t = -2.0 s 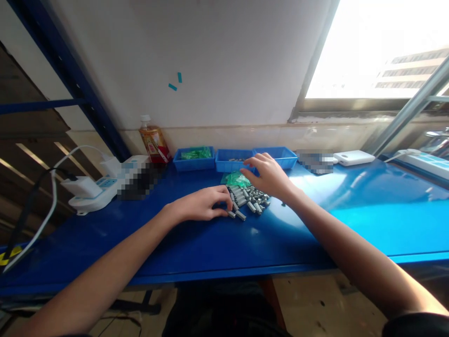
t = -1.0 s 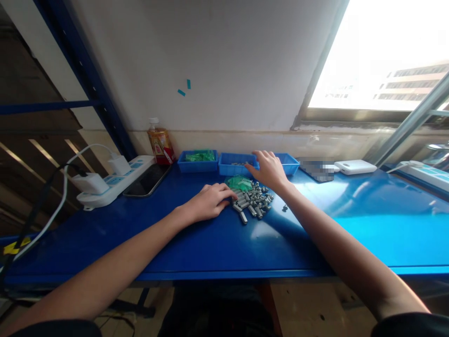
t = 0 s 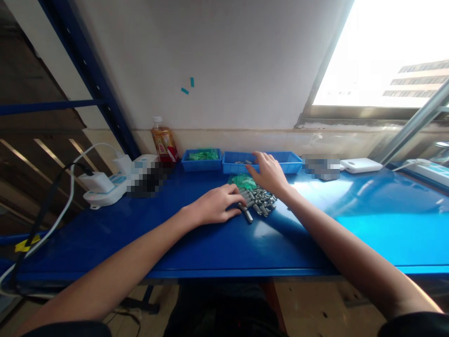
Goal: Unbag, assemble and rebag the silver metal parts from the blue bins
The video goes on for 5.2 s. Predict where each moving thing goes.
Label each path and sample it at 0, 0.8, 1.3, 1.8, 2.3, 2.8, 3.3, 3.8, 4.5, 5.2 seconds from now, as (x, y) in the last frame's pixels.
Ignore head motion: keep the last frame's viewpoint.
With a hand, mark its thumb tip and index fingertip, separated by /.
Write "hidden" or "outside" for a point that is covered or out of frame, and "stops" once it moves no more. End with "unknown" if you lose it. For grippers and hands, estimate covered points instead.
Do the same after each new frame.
silver metal cylinder: (248, 215) (248, 215) (248, 219) (227, 188) (227, 196) (226, 194) (233, 184) (237, 176) hidden hidden
silver metal cylinder: (241, 206) (231, 185) hidden hidden hidden hidden hidden hidden hidden hidden
left hand: (241, 211)/(245, 205) (231, 178)/(228, 176) (247, 220)/(253, 214) (230, 187)/(227, 195) (180, 183)/(168, 187) (201, 192)/(193, 191) (225, 182)/(229, 179) (235, 172)/(236, 181) (244, 200)/(243, 196) (235, 175)/(234, 181)
right hand: (248, 165)/(250, 155) (234, 188)/(231, 185) (247, 170)/(249, 166) (233, 195)/(227, 192) (229, 196)/(228, 196) (228, 194)/(228, 193) (236, 181)/(238, 187) (238, 180)/(237, 176) (245, 185)/(246, 185) (237, 185)/(237, 185)

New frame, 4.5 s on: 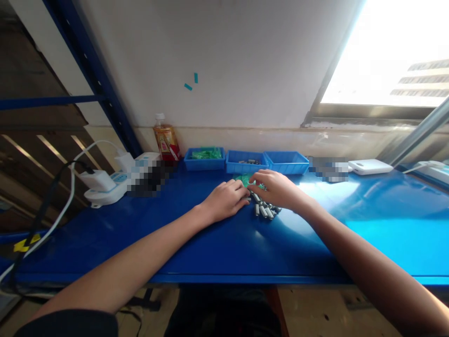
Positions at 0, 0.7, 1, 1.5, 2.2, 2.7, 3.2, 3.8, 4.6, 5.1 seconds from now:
silver metal cylinder: hidden (239, 182) (250, 160) hidden hidden hidden hidden hidden hidden hidden
silver metal cylinder: hidden (240, 194) (240, 194) (237, 182) (230, 175) (238, 146) hidden hidden hidden hidden
silver metal cylinder: hidden hidden hidden hidden hidden hidden (236, 197) (236, 197) (235, 197) (234, 186)
left hand: (248, 202)/(247, 198) (239, 176)/(238, 182) (244, 187)/(245, 186) (239, 197)/(239, 195) (237, 192)/(239, 191) (241, 201)/(246, 188) (235, 189)/(235, 191) (237, 186)/(236, 187) (240, 201)/(241, 201) (234, 187)/(234, 185)
right hand: (250, 186)/(251, 187) (241, 187)/(242, 186) (251, 161)/(254, 165) (244, 192)/(243, 192) (243, 191)/(241, 191) (248, 160)/(249, 159) (240, 192)/(237, 186) (241, 188)/(240, 188) (248, 181)/(247, 179) (237, 192)/(239, 195)

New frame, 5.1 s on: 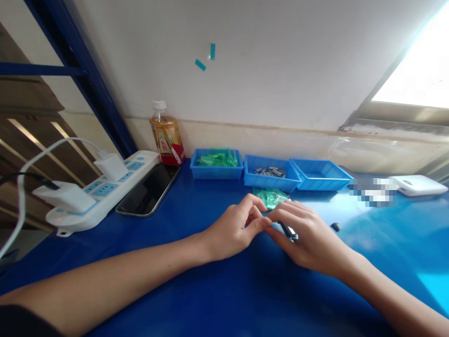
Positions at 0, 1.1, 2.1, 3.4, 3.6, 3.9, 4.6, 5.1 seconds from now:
green plastic bag: (271, 198) (271, 198) (284, 201) (292, 198) (281, 207) (283, 194) (253, 144) (224, 162)
left hand: (270, 220)/(265, 213) (249, 196)/(250, 186) (288, 209)/(287, 188) (271, 219)/(285, 206) (272, 200)/(270, 209) (279, 202)/(273, 201) (242, 158)/(239, 151) (212, 171)/(209, 162)
right hand: (270, 225)/(272, 229) (288, 193)/(287, 191) (315, 222)/(307, 197) (300, 205)/(297, 188) (304, 218)/(290, 218) (292, 224)/(282, 216) (300, 223)/(282, 199) (305, 220)/(281, 217)

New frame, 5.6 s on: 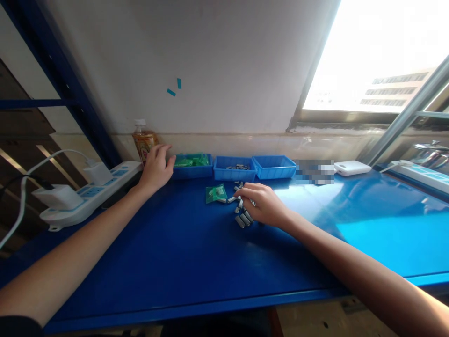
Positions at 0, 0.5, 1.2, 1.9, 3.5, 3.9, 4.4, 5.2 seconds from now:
green plastic bag: (215, 194) (215, 194) (208, 176) (225, 181) hidden (193, 159) stops
silver metal cylinder: hidden hidden (223, 204) (223, 204) (223, 204) (223, 204) (225, 201) (254, 167)
left hand: (175, 158)/(173, 149) (186, 164)/(185, 169) (213, 182)/(211, 175) (223, 185)/(224, 186) unknown
right hand: (245, 199)/(233, 200) (241, 199)/(233, 201) (236, 194)/(231, 198) (238, 197)/(227, 192) (240, 196)/(235, 187) (244, 192)/(240, 182) (243, 194)/(240, 185) (252, 166)/(251, 167)

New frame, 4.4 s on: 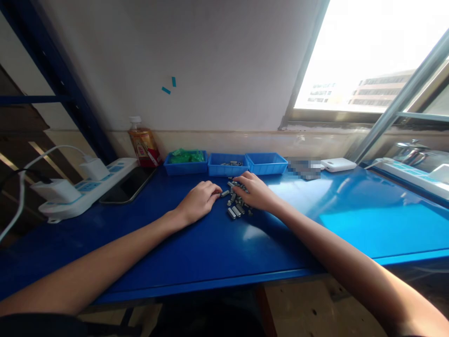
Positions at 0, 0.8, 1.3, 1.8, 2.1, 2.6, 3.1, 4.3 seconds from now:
silver metal cylinder: (217, 195) (244, 163) hidden hidden hidden hidden hidden hidden
silver metal cylinder: hidden hidden hidden (220, 200) (220, 199) (229, 178) (229, 180) (231, 168)
left hand: (219, 195)/(219, 194) (223, 197)/(221, 193) (228, 181)/(236, 182) (219, 195)/(222, 195) (219, 194)/(221, 194) (230, 182)/(229, 181) (229, 178)/(231, 178) (224, 196)/(227, 192)
right hand: (234, 188)/(232, 181) (243, 162)/(242, 164) (241, 178)/(241, 186) (234, 191)/(226, 193) (230, 196)/(227, 196) (231, 179)/(231, 184) (235, 184)/(231, 183) (242, 186)/(238, 169)

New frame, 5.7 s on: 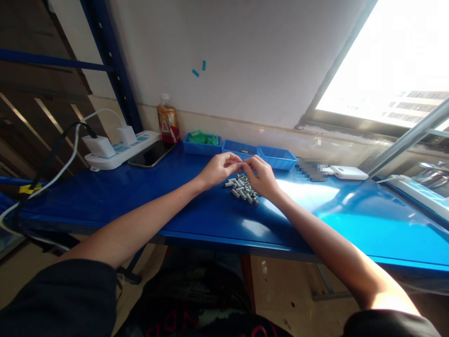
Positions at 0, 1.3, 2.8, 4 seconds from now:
left hand: (244, 166)/(241, 164) (239, 164)/(234, 166) (241, 171)/(240, 167) (222, 170)/(233, 166)
right hand: (243, 166)/(243, 168) (248, 171)/(239, 168) (245, 164)/(244, 169) (235, 179)/(232, 174)

